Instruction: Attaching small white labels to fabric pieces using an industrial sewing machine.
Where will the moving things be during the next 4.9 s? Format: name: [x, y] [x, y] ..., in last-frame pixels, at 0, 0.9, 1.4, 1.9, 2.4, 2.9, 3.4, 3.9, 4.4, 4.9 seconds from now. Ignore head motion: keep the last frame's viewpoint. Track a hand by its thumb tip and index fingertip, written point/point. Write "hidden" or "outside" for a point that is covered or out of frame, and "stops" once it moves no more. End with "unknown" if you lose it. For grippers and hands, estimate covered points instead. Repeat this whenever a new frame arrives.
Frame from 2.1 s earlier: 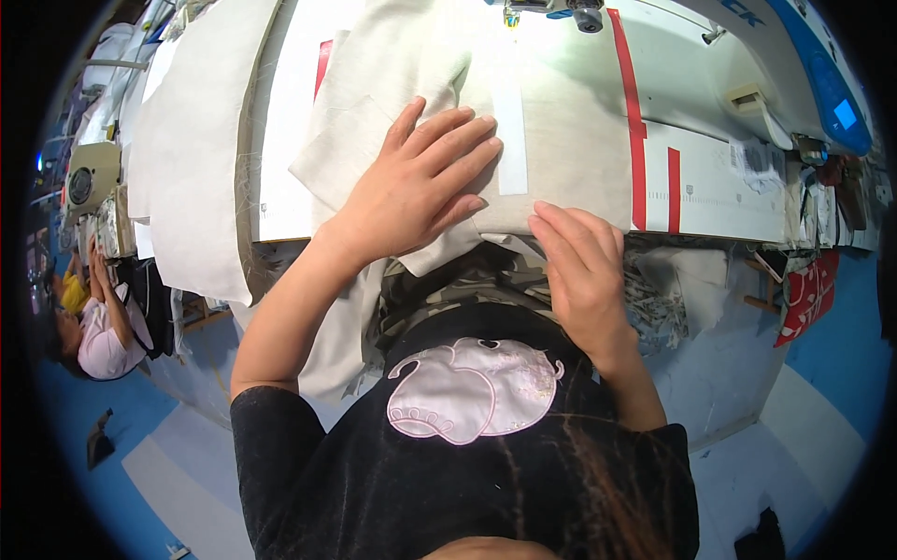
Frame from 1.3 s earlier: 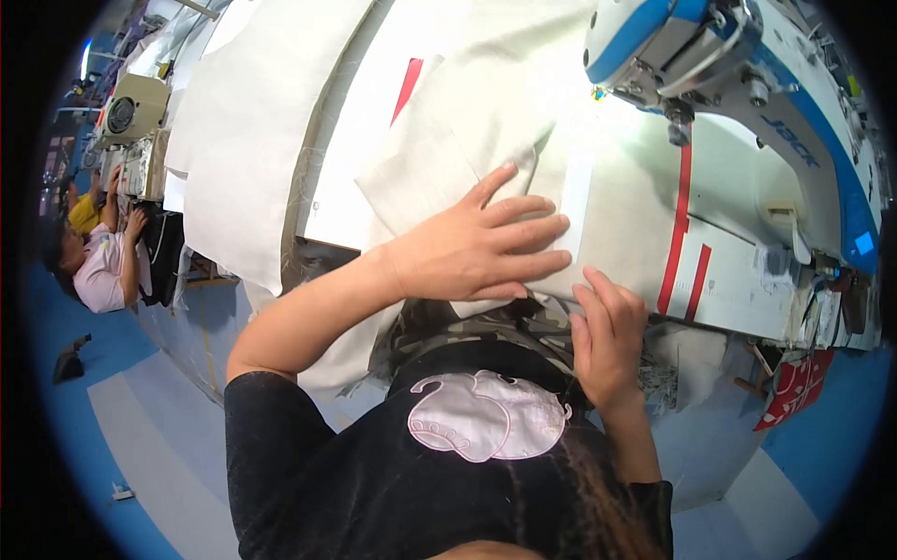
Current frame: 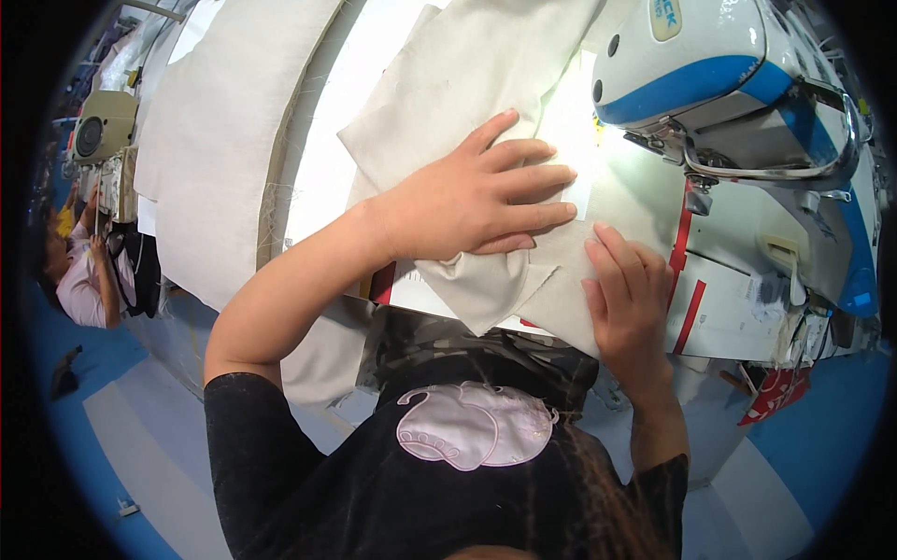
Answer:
beige fabric garment with white strip: [516, 154] [525, 118] [526, 110] [485, 154] [469, 173] [474, 179] [472, 177] [474, 173] [583, 237] [576, 214]
left hand: [528, 239]/[572, 210] [544, 157]/[580, 136] [546, 151]/[581, 129] [467, 262]/[470, 180] [514, 199]/[525, 131] [561, 218]/[573, 148] [564, 201]/[578, 134] [538, 177]/[551, 111] [538, 353]/[570, 301] [516, 279]/[549, 233]
right hand: [588, 286]/[593, 247] [647, 201]/[636, 180] [643, 200]/[637, 181] [676, 184]/[663, 157] [601, 241]/[596, 218] [611, 241]/[608, 214] [615, 237]/[613, 208] [586, 255]/[583, 214] [712, 234]/[710, 207] [558, 343]/[552, 308]

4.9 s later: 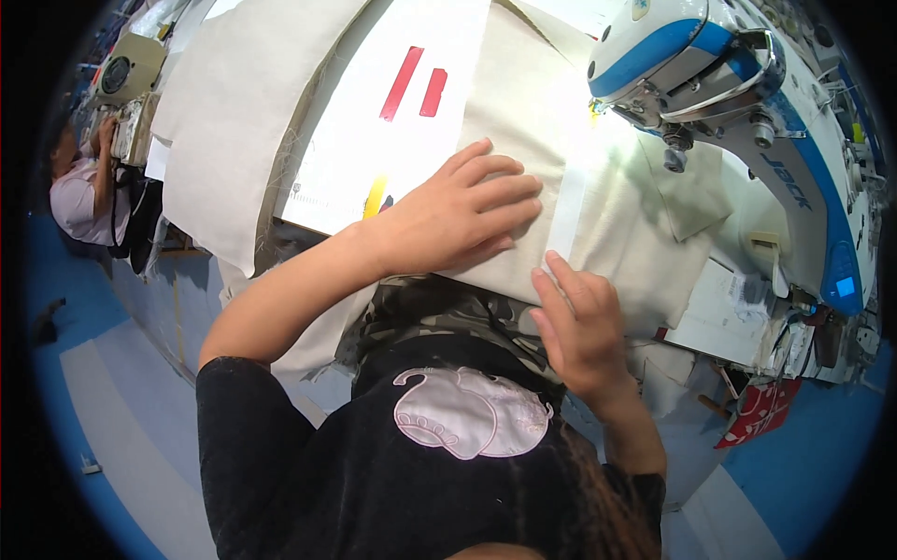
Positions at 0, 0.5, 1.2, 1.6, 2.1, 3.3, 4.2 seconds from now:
beige fabric garment with white strip: [568, 189] [564, 187] [562, 173] [556, 159] [543, 150] [545, 142] [525, 107]
left hand: [506, 246]/[541, 203] [511, 280]/[555, 242] [522, 231]/[559, 216] [531, 198]/[568, 181] [542, 165]/[577, 148] [549, 128]/[585, 118] [486, 235]/[520, 188]
right hand: [542, 317]/[539, 274] [553, 322]/[551, 282] [568, 286]/[564, 246] [582, 244]/[576, 211] [599, 211]/[591, 175] [616, 174]/[603, 142] [656, 182]/[662, 159]

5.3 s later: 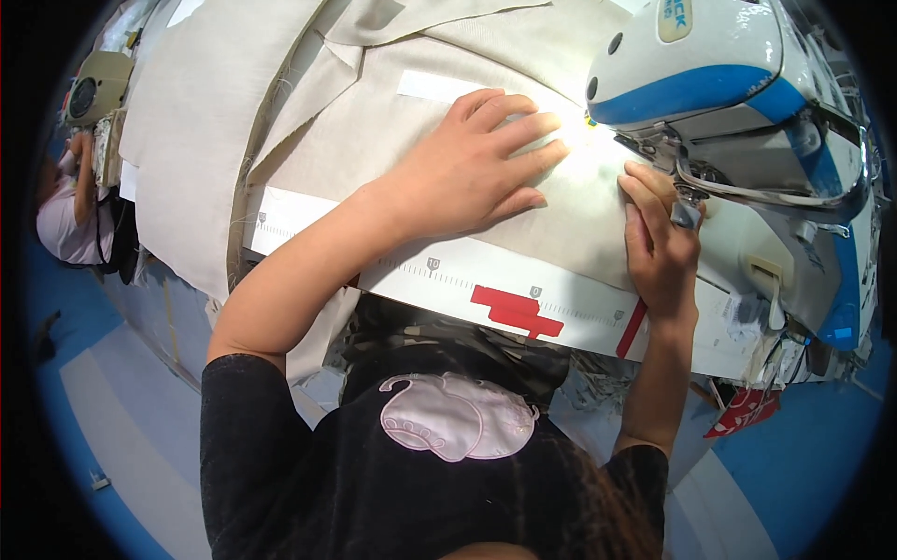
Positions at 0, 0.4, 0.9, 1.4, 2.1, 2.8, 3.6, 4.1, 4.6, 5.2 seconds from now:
beige fabric garment with white strip: [462, 133] [461, 122] [464, 114] [460, 108] [458, 116] [389, 204] [372, 179] [364, 178] [369, 190] [372, 202]
left hand: [540, 200]/[563, 148] [545, 184]/[567, 136] [541, 174]/[565, 128] [538, 171]/[567, 123] [387, 99]/[424, 75] [426, 208]/[443, 165] [492, 205]/[468, 192] [459, 199]/[459, 194] [429, 183]/[433, 190] [325, 147]/[331, 146]
right hand: [639, 208]/[628, 182] [640, 206]/[628, 178] [638, 207]/[628, 178] [628, 207]/[625, 175] [633, 228]/[638, 199] [464, 383]/[448, 364] [449, 333]/[435, 313] [483, 309]/[467, 283] [509, 259]/[501, 243] [506, 254]/[506, 240]

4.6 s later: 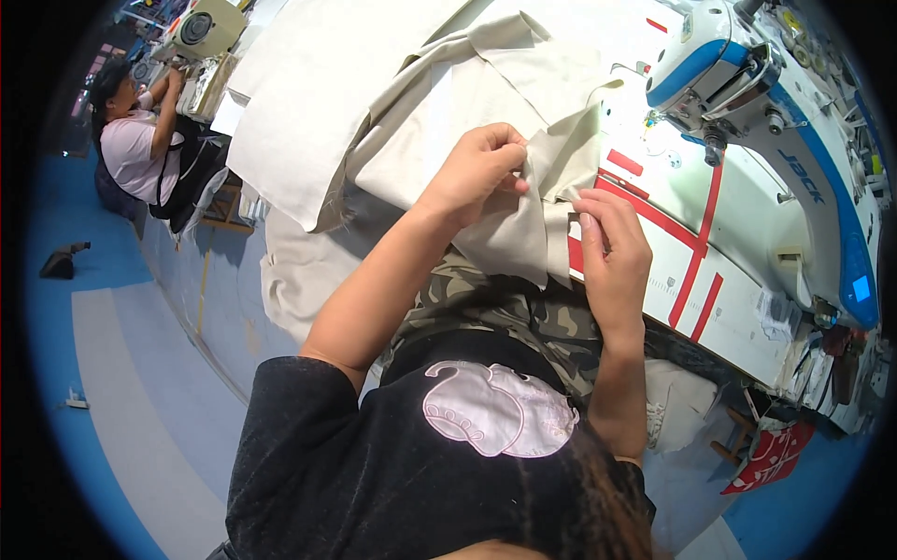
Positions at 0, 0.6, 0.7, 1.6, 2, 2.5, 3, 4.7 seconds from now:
beige fabric garment with white strip: [484, 147] [488, 154] [485, 153] [488, 148] [482, 155] [507, 171] [510, 168] [505, 142]
left hand: [530, 153]/[530, 161] [459, 105]/[459, 108] [439, 101]/[443, 104] [506, 170]/[509, 122] [483, 185]/[494, 136] [507, 176]/[512, 155] [525, 171]/[520, 173] [532, 111]/[559, 83]
right hand: [587, 217]/[582, 203] [584, 216]/[585, 204] [580, 209]/[586, 190] [623, 217]/[635, 198] [555, 203]/[562, 196] [617, 261]/[612, 263] [624, 260]/[621, 270] [671, 552]/outside

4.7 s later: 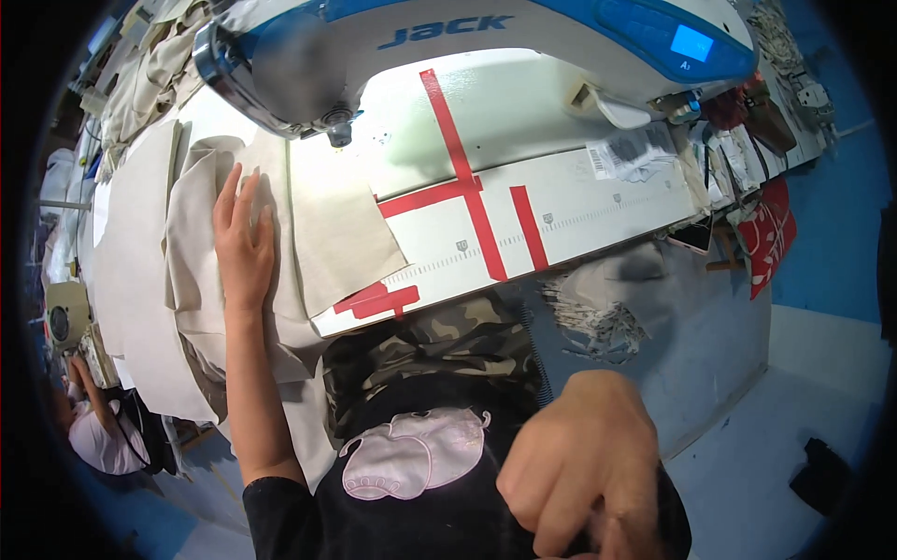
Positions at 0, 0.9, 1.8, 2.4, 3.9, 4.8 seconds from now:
beige fabric garment with white strip: [280, 238] [280, 238] [280, 238] [284, 256] stops
small white barcode label: [611, 158] [611, 155] [468, 189] [348, 182] [344, 169] [334, 171]
left hand: [263, 209]/[259, 171] [255, 208]/[255, 178] [316, 205]/[337, 195] [331, 187]/[319, 184] [353, 226]/[354, 183] [346, 220]/[351, 182]
right hand: [604, 554]/outside [638, 162]/[649, 149] [507, 203]/[507, 193] [404, 182]/[368, 162] [412, 189]/[376, 175] [413, 192]/[375, 184]

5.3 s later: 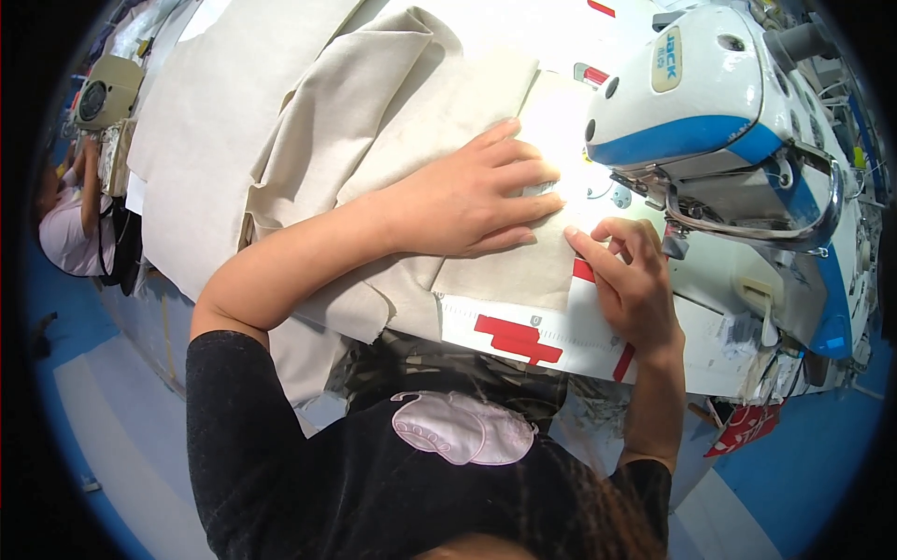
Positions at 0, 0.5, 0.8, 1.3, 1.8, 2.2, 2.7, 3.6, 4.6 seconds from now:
beige fabric garment with white strip: [413, 182] [412, 182] [408, 187] [417, 171] [412, 165] [404, 190] [394, 239] [402, 288] [392, 284]
small white barcode label: [552, 182] [555, 179] [551, 177] [557, 144] [558, 138] [544, 296] [544, 296] [544, 296] hidden
left hand: [528, 236]/[559, 204] [526, 231]/[560, 199] [525, 225]/[556, 196] [531, 185]/[562, 162] [536, 178]/[561, 155] [523, 144]/[551, 120] [373, 213]/[367, 165] [410, 306]/[389, 248] [327, 206]/[294, 160]
right hand: [602, 261]/[573, 234] [602, 258]/[576, 231] [599, 257]/[575, 230] [602, 252]/[583, 222] [596, 250]/[585, 221] [601, 245]/[590, 219] [427, 302]/[424, 272] [450, 322]/[447, 311] [526, 188]/[527, 147]

